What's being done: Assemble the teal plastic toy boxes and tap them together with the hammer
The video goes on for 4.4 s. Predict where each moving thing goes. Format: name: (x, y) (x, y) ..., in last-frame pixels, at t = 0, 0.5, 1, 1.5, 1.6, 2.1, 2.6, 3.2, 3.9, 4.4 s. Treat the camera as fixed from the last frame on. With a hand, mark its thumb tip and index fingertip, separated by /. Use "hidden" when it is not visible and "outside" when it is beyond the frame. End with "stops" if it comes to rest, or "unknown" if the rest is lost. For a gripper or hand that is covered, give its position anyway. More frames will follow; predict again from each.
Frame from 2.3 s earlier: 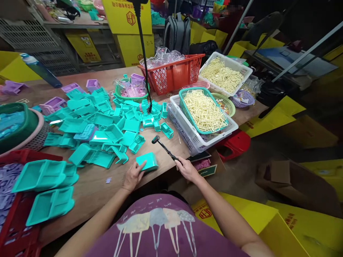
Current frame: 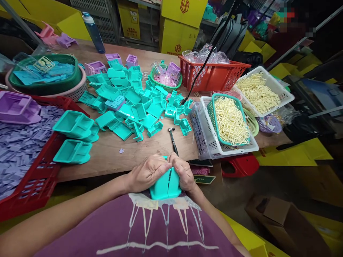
small hammer with black handle: (173, 141) (173, 141) (173, 141) (173, 141) (173, 141) (173, 141) (173, 140) (169, 154) (172, 150) (179, 143)
teal plastic toy box: (166, 183) (164, 185) (163, 166) (159, 159) (158, 163) (156, 167) (155, 154) (157, 154) (157, 154) (158, 157)
left hand: (171, 165)/(158, 176) (171, 163)/(160, 175) (163, 145)/(160, 144) (160, 176)/(162, 146) (162, 175)/(159, 146) (160, 177)/(157, 157) (155, 149)/(151, 145) (154, 148)/(149, 149) (154, 148)/(150, 148) (156, 146)/(159, 149)
right hand: (176, 164)/(175, 175) (175, 161)/(174, 173) (176, 146)/(173, 160) (151, 166)/(155, 143) (151, 166)/(152, 145) (149, 162)/(153, 156) (173, 149)/(176, 146) (176, 168)/(173, 162) (176, 163)/(175, 158) (172, 157)/(173, 155)

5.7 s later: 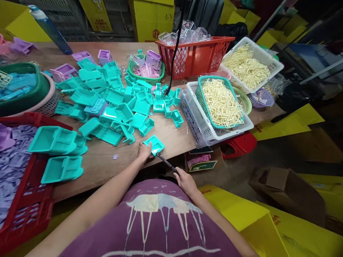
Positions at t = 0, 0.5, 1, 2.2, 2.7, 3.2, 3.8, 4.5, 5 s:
small hammer with black handle: (168, 163) (178, 147) (169, 138) (164, 142) (155, 149) (171, 139) (171, 142) stops
teal plastic toy box: (154, 146) (150, 147) (151, 156) (148, 151) (150, 150) (141, 156) (98, 158) (27, 186) (28, 177)
left hand: (151, 142)/(145, 144) (145, 143)/(150, 143) (149, 146)/(157, 151) (143, 152)/(141, 159) (145, 150)/(143, 158) (133, 155)/(137, 151) (88, 160)/(88, 149) (24, 180)/(26, 167) (35, 163)/(40, 155)
right hand: (176, 173)/(174, 167) (182, 159)/(181, 154) (167, 143)/(160, 142) (171, 155)/(167, 148) (165, 163)/(159, 157) (175, 147)/(175, 144) (113, 154)/(116, 147) (41, 184)/(60, 171) (29, 178)/(50, 176)

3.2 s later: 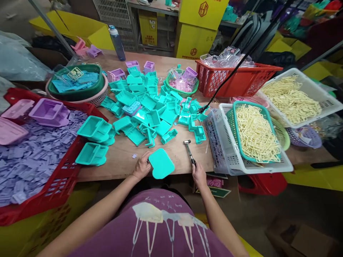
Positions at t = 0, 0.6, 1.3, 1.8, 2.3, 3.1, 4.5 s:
teal plastic toy box: (161, 163) (129, 157) (72, 163) (73, 154) (75, 151) stops
teal toy box half: (150, 137) (150, 137) (150, 137) (150, 137) (151, 136) (164, 139) (171, 153)
teal toy box half: (135, 136) (135, 136) (135, 136) (135, 136) (135, 136) (136, 130) (157, 140)
left hand: (153, 160)/(157, 157) (121, 156)/(122, 145) (71, 157)/(75, 146) (80, 144)/(85, 139) (122, 143)/(124, 141) (127, 121)/(130, 124) (145, 133)/(148, 121)
right hand: (193, 164)/(193, 161) (140, 156)/(142, 149) (79, 163)/(93, 156) (73, 156)/(85, 158) (150, 145)/(149, 138) (172, 132)/(173, 144) (168, 158)/(179, 143)

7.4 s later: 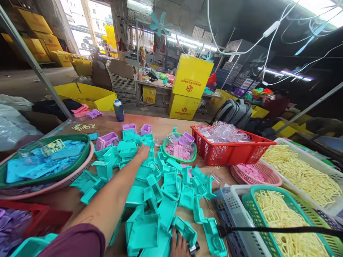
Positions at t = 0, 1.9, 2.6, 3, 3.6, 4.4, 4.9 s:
teal toy box half: (185, 231) outside outside outside hidden hidden outside
teal toy box half: (147, 142) outside outside outside hidden hidden outside
left hand: (153, 151)/(151, 149) outside outside unknown
right hand: (172, 249)/(170, 227) outside outside unknown

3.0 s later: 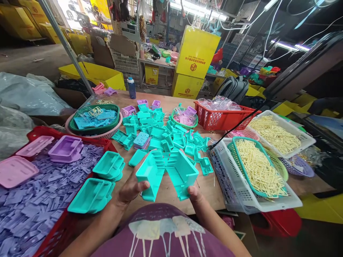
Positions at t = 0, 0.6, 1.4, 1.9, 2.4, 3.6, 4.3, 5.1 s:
teal toy box half: (182, 173) (180, 176) (177, 173) (176, 171) (176, 171) (179, 185) (178, 178) (176, 180)
teal toy box half: (151, 174) (162, 177) (163, 175) (160, 173) hidden (163, 184) (163, 177) (161, 179)
left hand: (143, 180)/(149, 154) (172, 203)/(161, 151) (165, 183)/(161, 153) (157, 176)/(160, 155) unknown
right hand: (189, 189)/(176, 157) (178, 206)/(184, 152) (181, 193)/(179, 151) (177, 191)/(177, 151) (176, 189)/(180, 151) (169, 218)/(187, 164) unknown

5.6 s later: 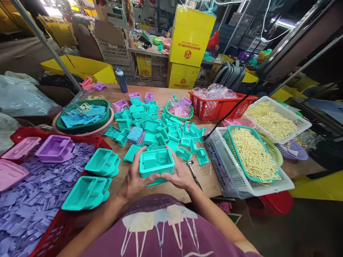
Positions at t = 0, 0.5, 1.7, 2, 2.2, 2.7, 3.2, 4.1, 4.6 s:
teal toy box half: (158, 159) (173, 152) (165, 173) (163, 175) (162, 180) (156, 163) (159, 170) stops
teal toy box half: (156, 169) (167, 159) (160, 178) (160, 181) (159, 186) (150, 170) (153, 176) (156, 179) (156, 177)
left hand: (159, 176)/(146, 148) (176, 168)/(158, 141) (163, 184)/(160, 163) (162, 186)/(161, 164) (161, 186)/(161, 168) (152, 170)/(144, 158) (160, 186)/(156, 158) (159, 180)/(150, 165) (150, 168)/(156, 164)
right hand: (161, 176)/(166, 147) (193, 143)/(175, 140) (157, 185)/(160, 158) (156, 189)/(162, 167) (153, 191)/(160, 169) (165, 166)/(164, 149) (156, 186)/(155, 155) (156, 181)/(158, 152) (154, 197)/(155, 164)

